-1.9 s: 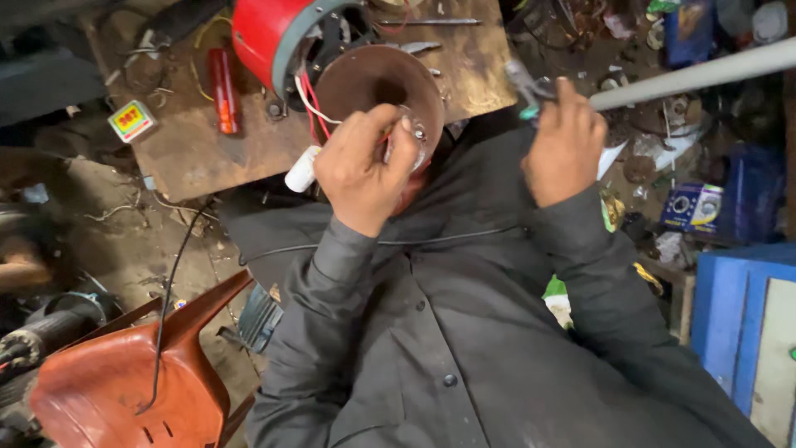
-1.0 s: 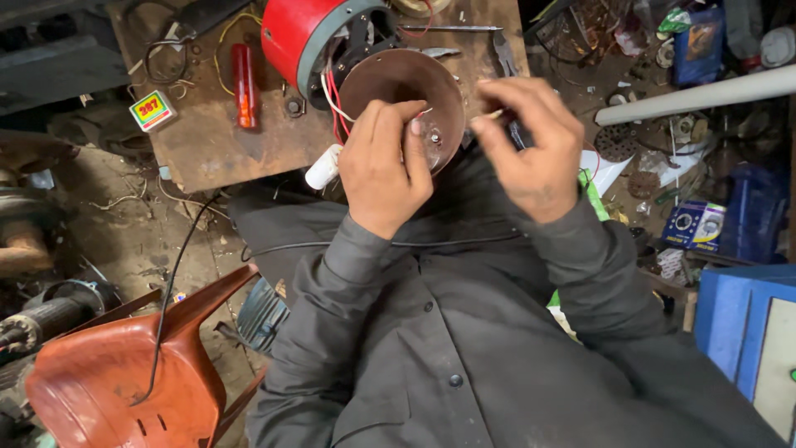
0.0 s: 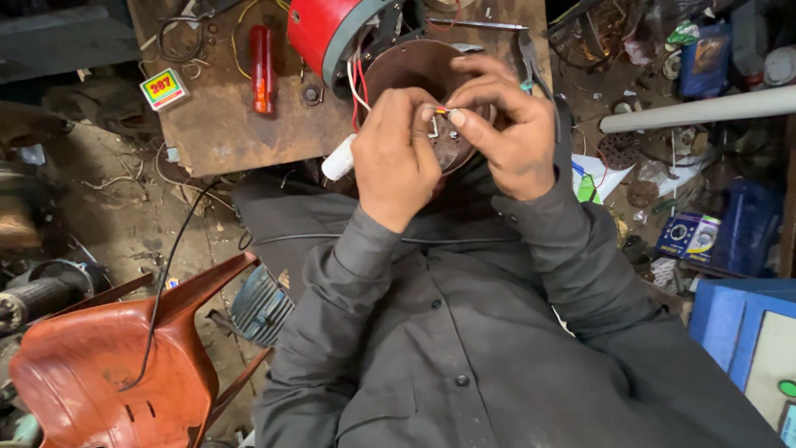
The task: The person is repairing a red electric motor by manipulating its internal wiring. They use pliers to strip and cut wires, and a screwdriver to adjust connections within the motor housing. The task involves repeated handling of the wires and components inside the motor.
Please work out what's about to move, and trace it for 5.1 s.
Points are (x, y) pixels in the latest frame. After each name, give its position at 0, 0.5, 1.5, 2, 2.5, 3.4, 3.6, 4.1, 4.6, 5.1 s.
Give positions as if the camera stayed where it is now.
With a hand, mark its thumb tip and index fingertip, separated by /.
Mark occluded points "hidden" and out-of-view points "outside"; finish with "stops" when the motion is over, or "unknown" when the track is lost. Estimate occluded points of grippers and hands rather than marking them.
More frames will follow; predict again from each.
red cylindrical metal housing: (420, 90) (420, 90) (420, 90) (420, 90) (420, 90) (419, 113) (419, 112) (412, 119) (413, 119) (420, 113)
white capacitor with yellow leads: (340, 159) (342, 160) hidden hidden hidden (354, 60) (356, 60) (389, 74) (402, 79) (401, 77)
red wire: (357, 97) (361, 94) (414, 82) (460, 81) (445, 27) (407, 71) (403, 90) (400, 99) (389, 96) (390, 96)
left hand: (423, 107)/(426, 106) (426, 107)/(426, 107) (385, 90)/(392, 72) (447, 56)/(446, 51) (430, 68)/(439, 65) (446, 174)/(357, 111) (449, 171)/(357, 103) (448, 174)/(356, 98) (455, 178)/(338, 102) (451, 176)/(342, 96)
right hand: (455, 119)/(454, 109) (450, 113)/(458, 105) (478, 94)/(471, 81) (512, 88)/(510, 75) (483, 90)/(460, 81) (464, 95)/(440, 85) (465, 109)/(440, 96) (454, 122)/(460, 113) (450, 117)/(456, 116) (447, 113)/(456, 112)

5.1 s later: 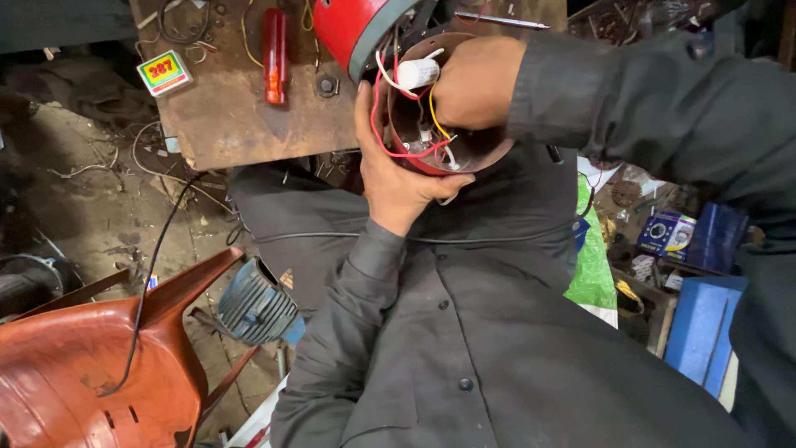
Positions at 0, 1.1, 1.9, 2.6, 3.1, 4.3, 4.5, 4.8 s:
red cylindrical metal housing: (445, 112) (445, 113) (432, 115) (421, 123) (441, 125) (442, 139) stops
white capacitor with yellow leads: (418, 73) (420, 73) (419, 76) (423, 71) (409, 64) (403, 60) stops
red wire: (405, 92) (408, 91) (402, 88) (405, 84) (390, 77) (376, 68) stops
left hand: (473, 179)/(361, 90) (473, 178)/(368, 86) (469, 176)/(371, 85) (465, 177)/(377, 84) (447, 176)/(387, 73) (430, 181)/(385, 76) stops
right hand: (464, 113)/(472, 113) (463, 114)/(474, 112) (456, 114)/(462, 108) (455, 113)/(456, 112) (433, 108)/(435, 106) (431, 111)/(434, 105) (429, 105)/(434, 101) (428, 105)/(432, 98)

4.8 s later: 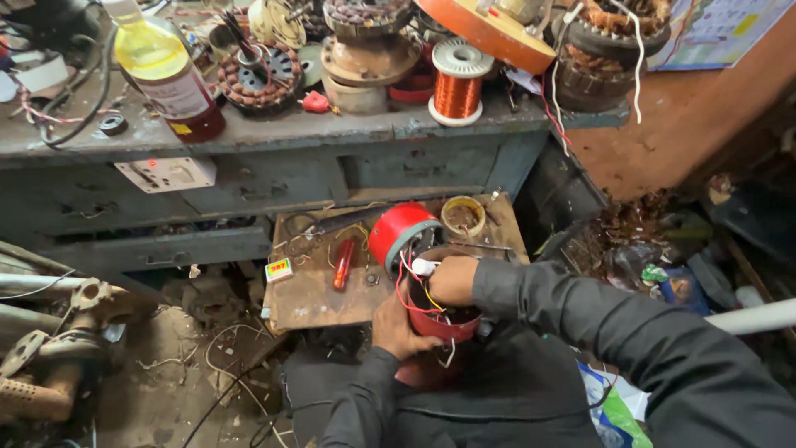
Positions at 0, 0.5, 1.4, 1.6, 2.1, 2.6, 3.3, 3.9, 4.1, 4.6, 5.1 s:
white capacitor with yellow leads: (423, 266) (425, 263) (433, 273) stops
red wire: (408, 271) (408, 274) (418, 281) (418, 279) (418, 279) (418, 279) (422, 282) stops
right hand: (443, 296)/(446, 292) (446, 291)/(449, 293) (462, 298)/(470, 298) (464, 300)/(471, 299) (464, 300)/(471, 300) (464, 302)/(468, 302) (463, 304)/(468, 303) (462, 303)/(468, 302) (464, 303)/(471, 301) (463, 300)/(471, 299) (461, 307)/(466, 305)

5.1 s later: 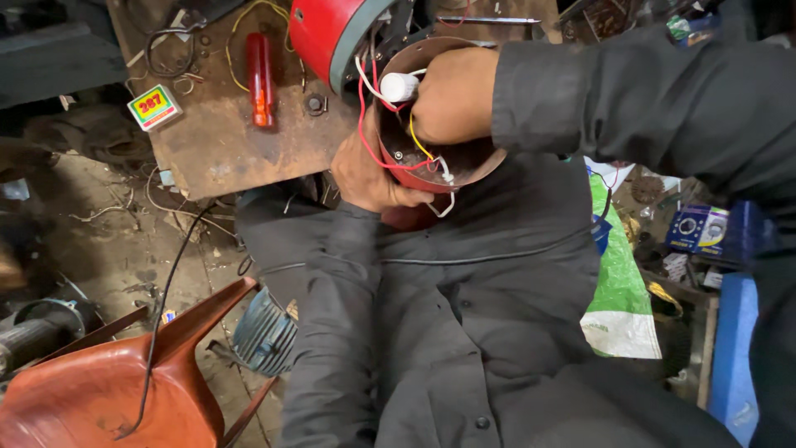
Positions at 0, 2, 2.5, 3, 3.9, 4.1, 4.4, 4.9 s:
white capacitor with yellow leads: (399, 87) (408, 109) stops
red wire: (388, 105) (409, 127) (409, 127) (409, 127) (409, 113) (415, 101) (409, 111) (416, 122)
right hand: (445, 131)/(452, 126) (507, 20)/(504, 4) (493, 33)/(493, 19) unknown

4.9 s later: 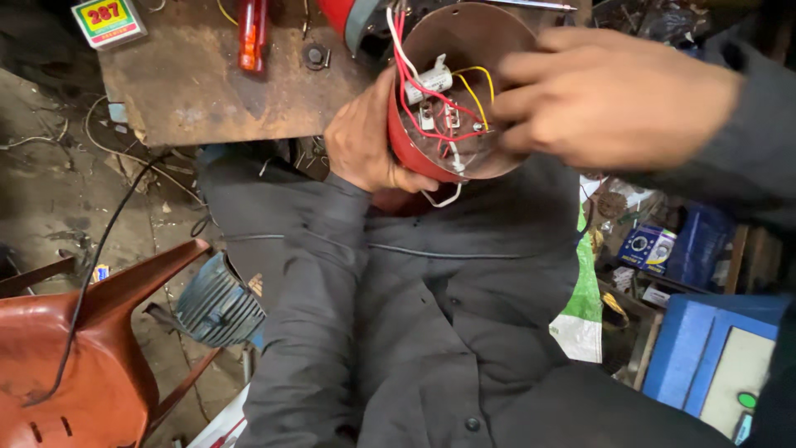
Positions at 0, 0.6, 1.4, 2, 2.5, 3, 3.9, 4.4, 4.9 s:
red wire: (442, 100) (435, 98) (425, 83) (438, 78) (439, 78) (439, 79) (430, 80) (426, 80) (421, 76)
right hand: (558, 150)/(524, 139) (494, 125)/(511, 117) (472, 101)/(457, 86) (508, 97)/(480, 94) (509, 105)/(509, 93) (491, 105)/(487, 90) (491, 113)/(491, 95) (478, 103)/(483, 90) (472, 100)/(477, 90)

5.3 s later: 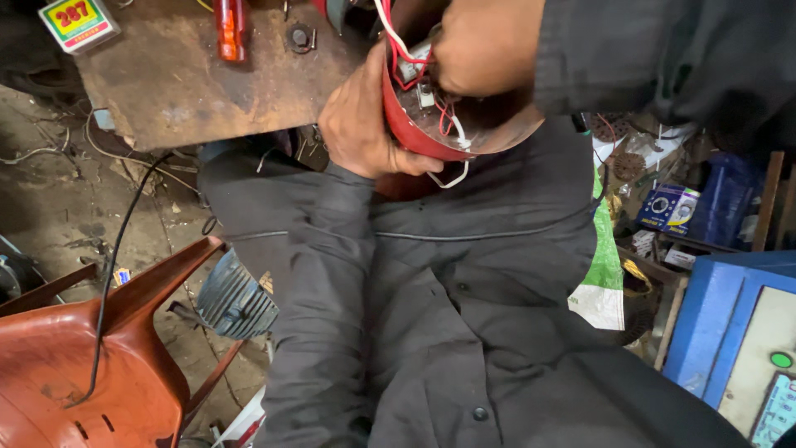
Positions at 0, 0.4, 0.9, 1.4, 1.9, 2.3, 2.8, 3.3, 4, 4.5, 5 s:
red cylindrical metal housing: (463, 78) (467, 80) (462, 79) (460, 81) (458, 80) (454, 82) (468, 70) (577, 96) stops
red wire: (414, 61) (413, 64) (410, 65) (414, 69) (415, 67) (411, 63) (407, 70) (389, 37) hidden hidden hidden
left hand: (451, 161)/(376, 42) (452, 163)/(377, 40) (450, 163)/(377, 40) (449, 164)/(373, 43) (447, 164)/(371, 41) (447, 162)/(371, 42) (437, 160)/(377, 43) (449, 163)/(423, 48) (500, 124)/outside (433, 135)/(498, 60) (435, 148)/(480, 116)
right hand: (462, 92)/(469, 78) (463, 95)/(471, 82) (463, 92)/(471, 77) (471, 88)/(474, 75) (465, 88)/(474, 74) (467, 93)/(476, 79) (463, 85)/(471, 73) (452, 80)/(460, 70) (432, 105)/(424, 88) (405, 119)/(433, 119) (416, 102)/(463, 116)

